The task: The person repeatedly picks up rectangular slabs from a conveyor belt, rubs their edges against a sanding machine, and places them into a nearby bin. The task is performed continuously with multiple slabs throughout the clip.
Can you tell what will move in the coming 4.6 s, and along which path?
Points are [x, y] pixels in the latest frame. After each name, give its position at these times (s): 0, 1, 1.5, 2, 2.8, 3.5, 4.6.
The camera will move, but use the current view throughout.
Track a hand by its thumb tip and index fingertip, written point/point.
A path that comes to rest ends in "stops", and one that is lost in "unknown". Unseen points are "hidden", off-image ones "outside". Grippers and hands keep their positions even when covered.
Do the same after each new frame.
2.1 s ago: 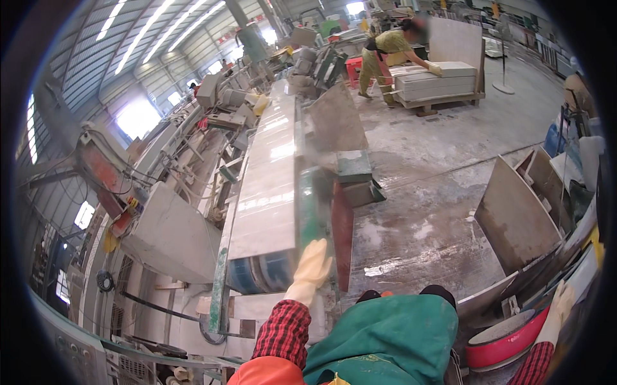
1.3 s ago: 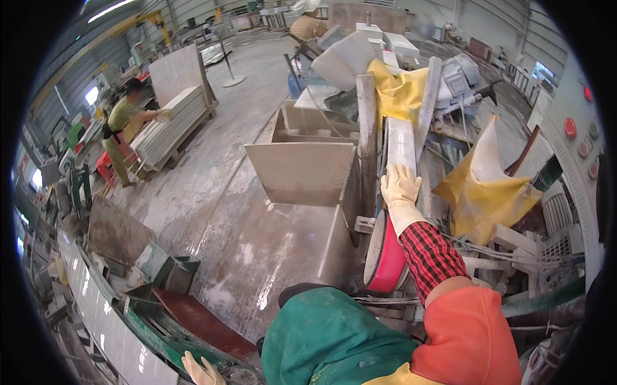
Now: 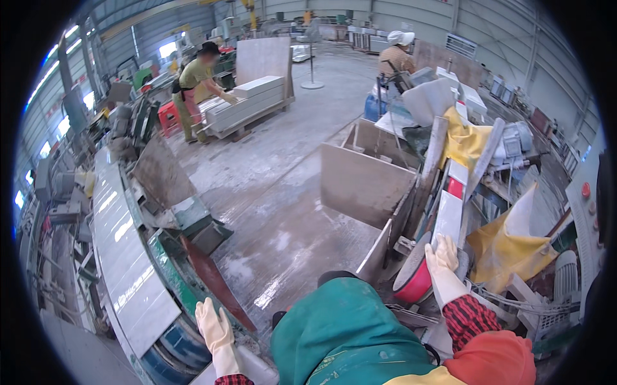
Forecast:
white rectangular stone slab: [447, 221] [326, 207] [171, 346] [171, 341] [168, 340] [167, 341] [160, 338]
left hand: [219, 312]/[207, 301] [240, 275]/[241, 268] [174, 349]/[175, 341] [168, 348]/[172, 344] [166, 344]/[170, 345] [160, 349]/[167, 350] [182, 334]/[184, 333]
right hand: [430, 247]/[440, 236] [348, 232]/[345, 205] [216, 339]/[186, 331] [359, 228]/[356, 208] [419, 231]/[420, 217] [413, 242]/[416, 229] [436, 218]/[442, 207]

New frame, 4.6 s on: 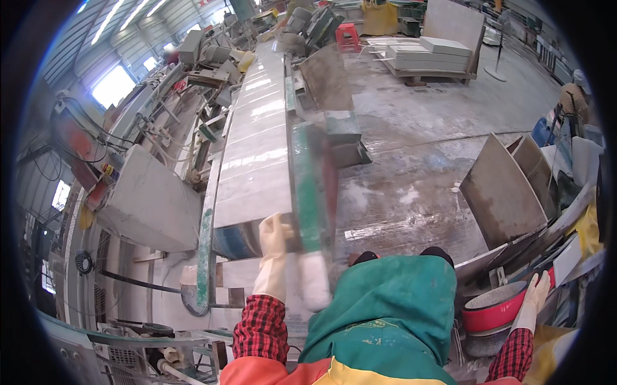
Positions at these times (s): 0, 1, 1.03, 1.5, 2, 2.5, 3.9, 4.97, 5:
white rectangular stone slab: [253, 208] [254, 194] stops
white rectangular stone slab: [567, 261] [568, 258] [569, 257] [567, 261] [569, 259] [567, 262] [552, 278] [516, 194] [502, 183]
left hand: [277, 216]/[279, 216] [333, 221]/[330, 211] [333, 221]/[330, 211] [331, 222]/[330, 212] [331, 223]/[329, 211] [331, 223]/[329, 212] [333, 222]/[329, 217] [351, 201]/[354, 194] [356, 201]/[359, 195]
right hand: [537, 277]/[546, 273] [554, 268]/[558, 271] [554, 268]/[558, 272] [550, 271]/[558, 274] [549, 270]/[557, 273] [546, 272]/[555, 275] [531, 284]/[541, 285] [507, 230]/[518, 204] [498, 226]/[507, 198]

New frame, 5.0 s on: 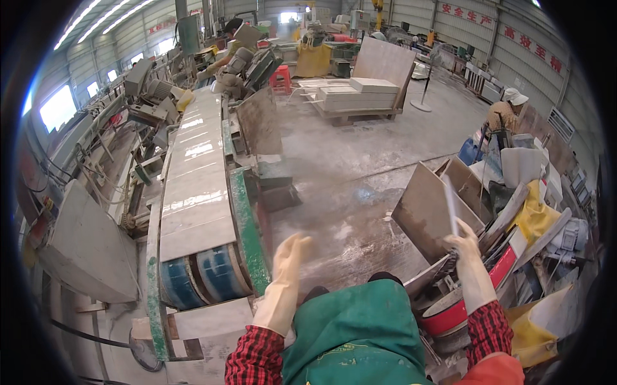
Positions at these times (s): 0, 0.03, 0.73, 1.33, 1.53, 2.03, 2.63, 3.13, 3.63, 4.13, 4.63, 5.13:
white rectangular stone slab: [451, 210] [436, 204] [203, 261] [201, 263] [201, 261] [200, 259] [199, 262] [201, 257] [198, 253] stops
left hand: [297, 241]/[299, 235] [302, 240]/[303, 234] [196, 269]/[197, 263] [194, 270]/[195, 269] [193, 268]/[196, 267] [194, 265]/[196, 264] [193, 262]/[203, 270] [194, 268]/[199, 270] [244, 250]/[241, 244] [278, 259]/[277, 245] [280, 257]/[278, 246] [275, 260]/[275, 252]
right hand: [447, 242]/[454, 218] [438, 240]/[443, 216] [295, 259]/[279, 238] [490, 270]/[498, 263] [488, 276]/[497, 270] [485, 280]/[495, 273] [481, 285]/[491, 277] [488, 274]/[499, 264] [492, 265]/[501, 258] [497, 259]/[506, 255] [500, 259]/[501, 262] [498, 262]/[504, 258]

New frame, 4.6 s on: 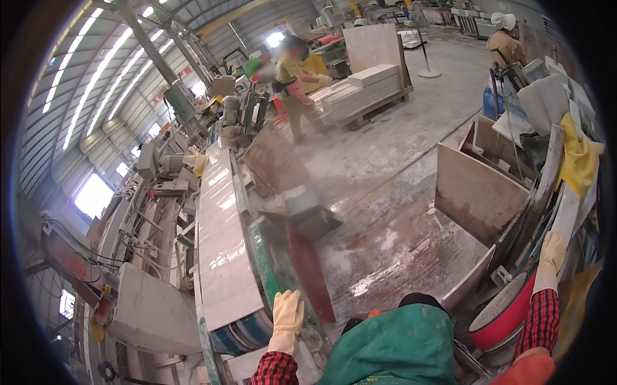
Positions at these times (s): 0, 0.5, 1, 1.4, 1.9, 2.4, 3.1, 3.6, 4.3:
white rectangular stone slab: [564, 219] [562, 221] [562, 222] [561, 222] [558, 223] [559, 230] [558, 234] [556, 238] [554, 242]
right hand: [550, 232]/[553, 234] [548, 236]/[555, 228] [546, 239]/[553, 230] [544, 241]/[551, 233] [537, 242]/[544, 237] [533, 248]/[541, 243] [531, 254]/[539, 248] [528, 263]/[538, 253] [522, 270]/[534, 259]

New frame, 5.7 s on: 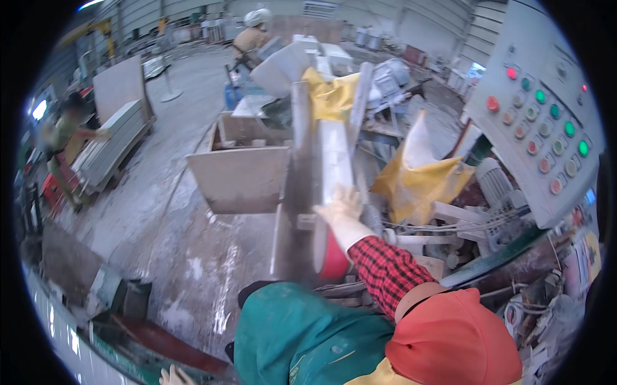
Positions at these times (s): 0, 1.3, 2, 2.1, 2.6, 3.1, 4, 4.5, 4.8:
white rectangular stone slab: [337, 181] outside outside outside outside outside outside outside outside
left hand: [179, 372]/[173, 368] outside outside outside outside outside outside outside [183, 374]/[164, 367]
right hand: [319, 208]/[336, 186] [176, 379]/outside [279, 201]/[272, 184] [309, 186]/[307, 170] [327, 192]/[327, 173] [326, 199]/[326, 182] [327, 201]/[329, 180] [325, 170]/[328, 155] [328, 171]/[336, 162]

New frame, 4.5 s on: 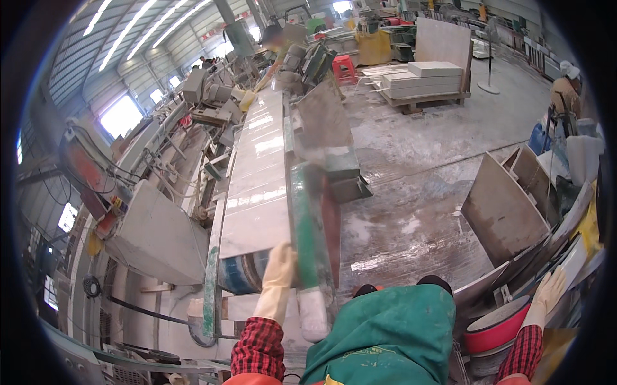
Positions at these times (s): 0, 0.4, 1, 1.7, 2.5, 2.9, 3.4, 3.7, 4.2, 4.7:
white rectangular stone slab: [570, 268] [569, 268] [569, 270] [566, 273] [565, 274] [564, 276] [561, 279] [559, 279] [552, 283] [316, 222]
left hand: [290, 250]/[286, 242] [332, 253]/[329, 236] [331, 254]/[329, 239] [332, 253]/[330, 243] [332, 253]/[330, 243] [333, 251]/[329, 246] [333, 251]/[330, 246] [335, 251]/[333, 244] [334, 244]/[333, 240] [321, 228]/[327, 221]
right hand: [552, 274]/[562, 266] [552, 278]/[560, 278] [551, 284]/[561, 279] [547, 287]/[557, 281] [543, 290]/[553, 284] [541, 292]/[553, 286] [537, 296]/[553, 291] [543, 298]/[547, 296] [554, 259]/[555, 253] [370, 251]/[353, 223]

